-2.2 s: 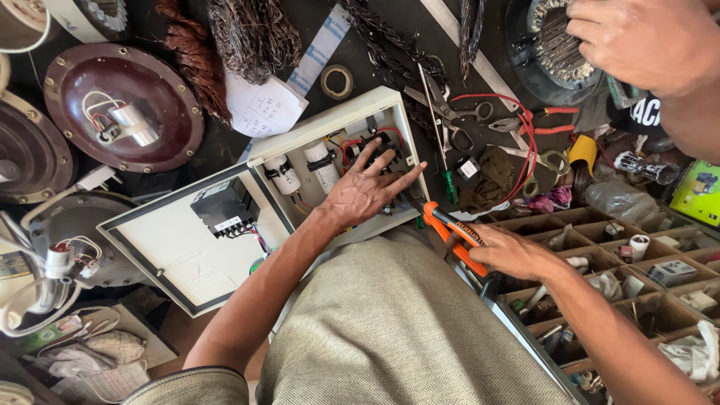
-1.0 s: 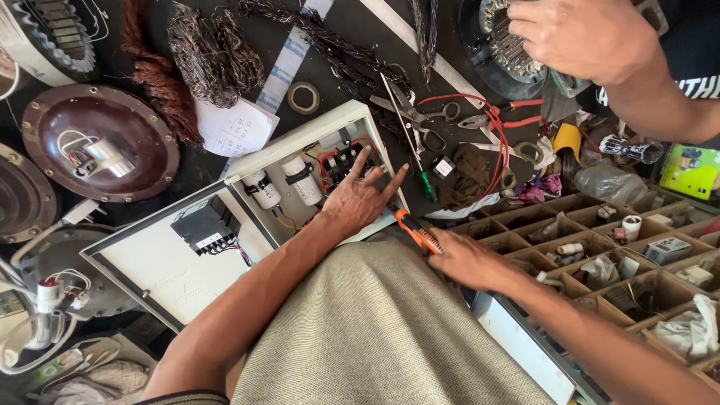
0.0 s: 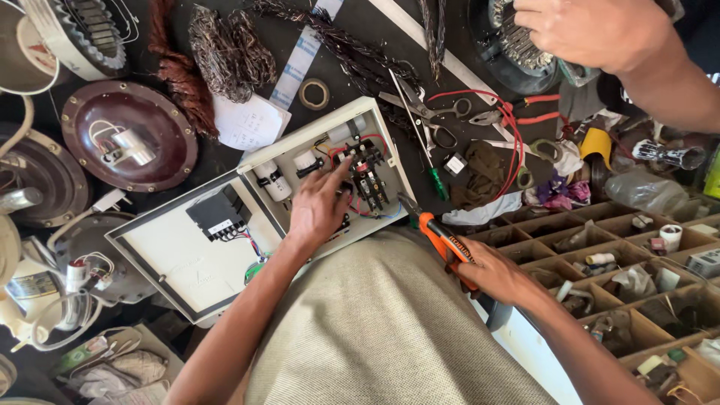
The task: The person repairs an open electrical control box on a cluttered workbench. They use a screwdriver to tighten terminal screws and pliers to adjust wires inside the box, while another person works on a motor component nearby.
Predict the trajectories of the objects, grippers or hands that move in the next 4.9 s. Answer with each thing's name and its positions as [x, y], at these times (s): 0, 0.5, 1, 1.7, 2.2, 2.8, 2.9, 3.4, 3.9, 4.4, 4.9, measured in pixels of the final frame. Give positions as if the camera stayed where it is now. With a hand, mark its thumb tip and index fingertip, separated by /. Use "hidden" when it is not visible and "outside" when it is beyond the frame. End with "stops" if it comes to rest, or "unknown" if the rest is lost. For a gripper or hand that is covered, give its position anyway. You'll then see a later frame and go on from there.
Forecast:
orange-handled pliers: [436, 233] [444, 232] [460, 240] [457, 237] [420, 234] [409, 222] [409, 221] [409, 222] [411, 225] [423, 230] [415, 230]
left hand: [346, 194]/[346, 157] [339, 202]/[340, 180] [346, 211]/[344, 186] [362, 213]/[326, 165] [366, 215]/[329, 166] [369, 215]/[335, 166] [369, 216]/[336, 167] [369, 204]/[343, 162] [374, 206]/[339, 159] [371, 200]/[337, 156] [361, 207]/[327, 167]
right hand: [458, 270]/[451, 259] [467, 266]/[460, 254] [490, 276]/[467, 251] [483, 277]/[465, 264] [446, 259]/[426, 256] [423, 234]/[415, 241] [421, 234]/[414, 241] [425, 236]/[416, 242] [427, 239]/[420, 244] [443, 264]/[449, 259] [439, 255]/[436, 243]

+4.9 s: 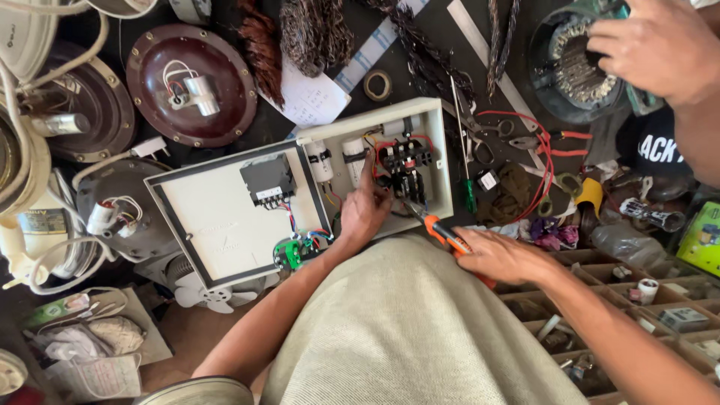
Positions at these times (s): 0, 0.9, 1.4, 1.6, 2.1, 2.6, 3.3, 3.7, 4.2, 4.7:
orange-handled pliers: [442, 233] [523, 236] [516, 190] [517, 188] [528, 196] stops
long green-handled screwdriver: [465, 159] [465, 159] [465, 159] [465, 159] [465, 159] [465, 159] [465, 159] [465, 159] [465, 159] [502, 169]
left hand: [388, 201]/[364, 155] [387, 205]/[376, 167] [390, 203]/[384, 168] [393, 202]/[376, 168] [398, 210]/[380, 170] [406, 218]/[406, 181] [439, 234]/[438, 198] [439, 232]/[433, 192] stops
right hand: [462, 260]/[459, 249] [541, 273]/[518, 242] [516, 222]/[524, 196] [515, 220]/[526, 193] [473, 220]/[459, 204] [463, 233]/[452, 216] [486, 223]/[474, 207] [540, 217]/[537, 204] [522, 213]/[523, 201] [518, 216]/[521, 203]

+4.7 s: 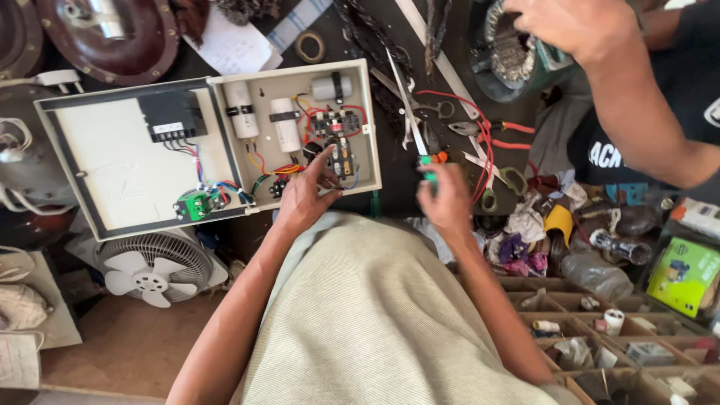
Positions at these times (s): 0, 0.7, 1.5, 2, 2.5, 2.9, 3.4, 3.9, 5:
long green-handled screwdriver: [420, 144] [415, 205] [372, 167] [373, 197] [398, 228] [401, 237] [384, 233] [368, 225] [349, 229]
left hand: [340, 196]/[332, 145] [343, 178]/[357, 152] [343, 175]/[353, 163] [323, 167]/[330, 147] [322, 210]/[313, 195] [325, 208]/[314, 193] [324, 208]/[314, 193] [323, 210]/[312, 199] [321, 207]/[311, 192]
right hand: [423, 182]/[425, 168] [404, 226]/[435, 196] [347, 180]/[375, 152] [350, 217]/[366, 188] [400, 252]/[426, 247] [397, 261]/[425, 260] [384, 257]/[395, 246] [387, 276]/[390, 280] [351, 295]/[345, 286]

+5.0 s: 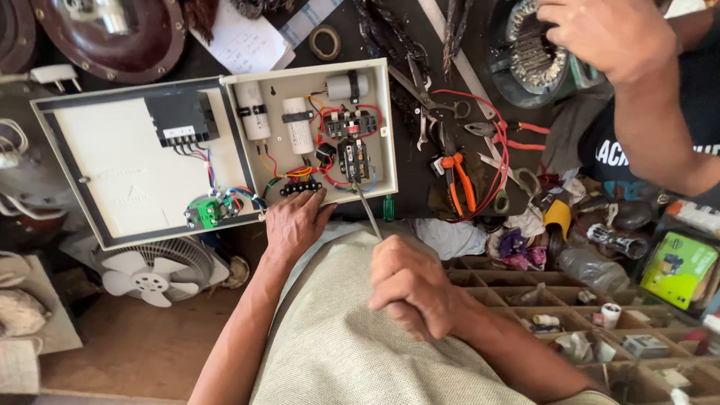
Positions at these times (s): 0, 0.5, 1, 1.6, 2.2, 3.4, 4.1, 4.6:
long green-handled screwdriver: [380, 240] [403, 241] [379, 223] [371, 215] [376, 229] [387, 224] [386, 230] [391, 235]
left hand: [333, 206]/[323, 191] [320, 209]/[322, 198] [291, 213]/[292, 196] [284, 216]/[295, 191] [315, 211]/[315, 189] [343, 177]/[345, 174] stops
right hand: [389, 312]/[378, 300] [444, 293]/[430, 291] [414, 278]/[409, 282] [396, 277]/[394, 276] [377, 240]/[393, 229] [393, 238]/[405, 238] [388, 238]/[405, 238] [385, 240]/[403, 240]

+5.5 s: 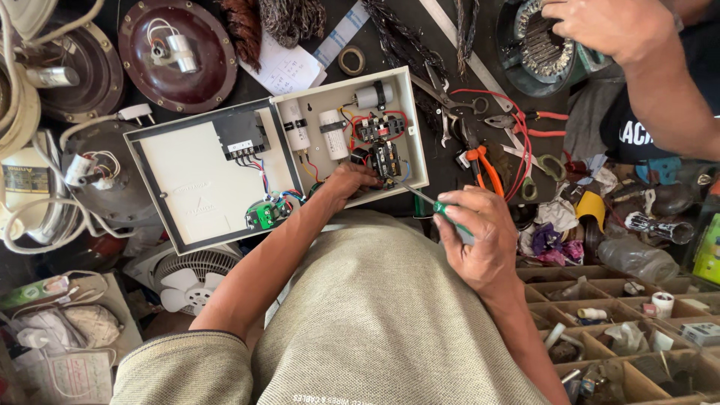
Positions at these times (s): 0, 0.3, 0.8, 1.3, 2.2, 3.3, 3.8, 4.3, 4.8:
long green-handled screwdriver: [440, 207] [434, 208] [453, 202] [451, 204] [447, 202] [443, 206] [445, 205] [445, 200] [459, 189]
right hand: [436, 215]/[455, 207] [428, 216]/[449, 207] [449, 210]/[463, 198] [448, 218]/[474, 205] [451, 217]/[458, 210] [445, 217]/[454, 211] [454, 223]/[456, 216] [442, 212]/[462, 199] [458, 197]/[483, 181]

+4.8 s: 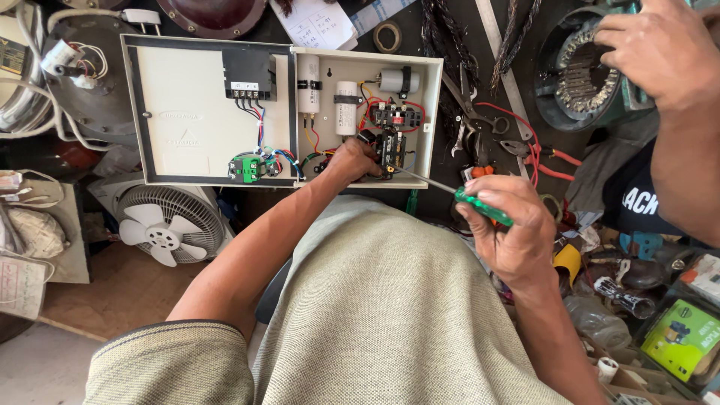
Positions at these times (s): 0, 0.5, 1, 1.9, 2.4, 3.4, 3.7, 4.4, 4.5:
long green-handled screwdriver: [460, 195] [565, 237] [447, 184] [440, 174] [431, 172] [423, 159] [436, 150] [507, 178] [512, 181]
left hand: [379, 174]/[376, 162] [378, 174]/[376, 160] [378, 174]/[375, 162] [375, 174]/[374, 161] [368, 174]/[369, 155] [360, 171]/[361, 155] [347, 159]/[352, 145] [350, 159]/[357, 132] [355, 166]/[358, 133]
right hand: [456, 203]/[490, 193] [555, 226]/[561, 214] [392, 177]/[402, 162] [392, 169]/[394, 162] [379, 171]/[382, 164] [380, 151]/[363, 149] [392, 148]/[389, 138] [475, 173]/[476, 165] [480, 175]/[481, 168]

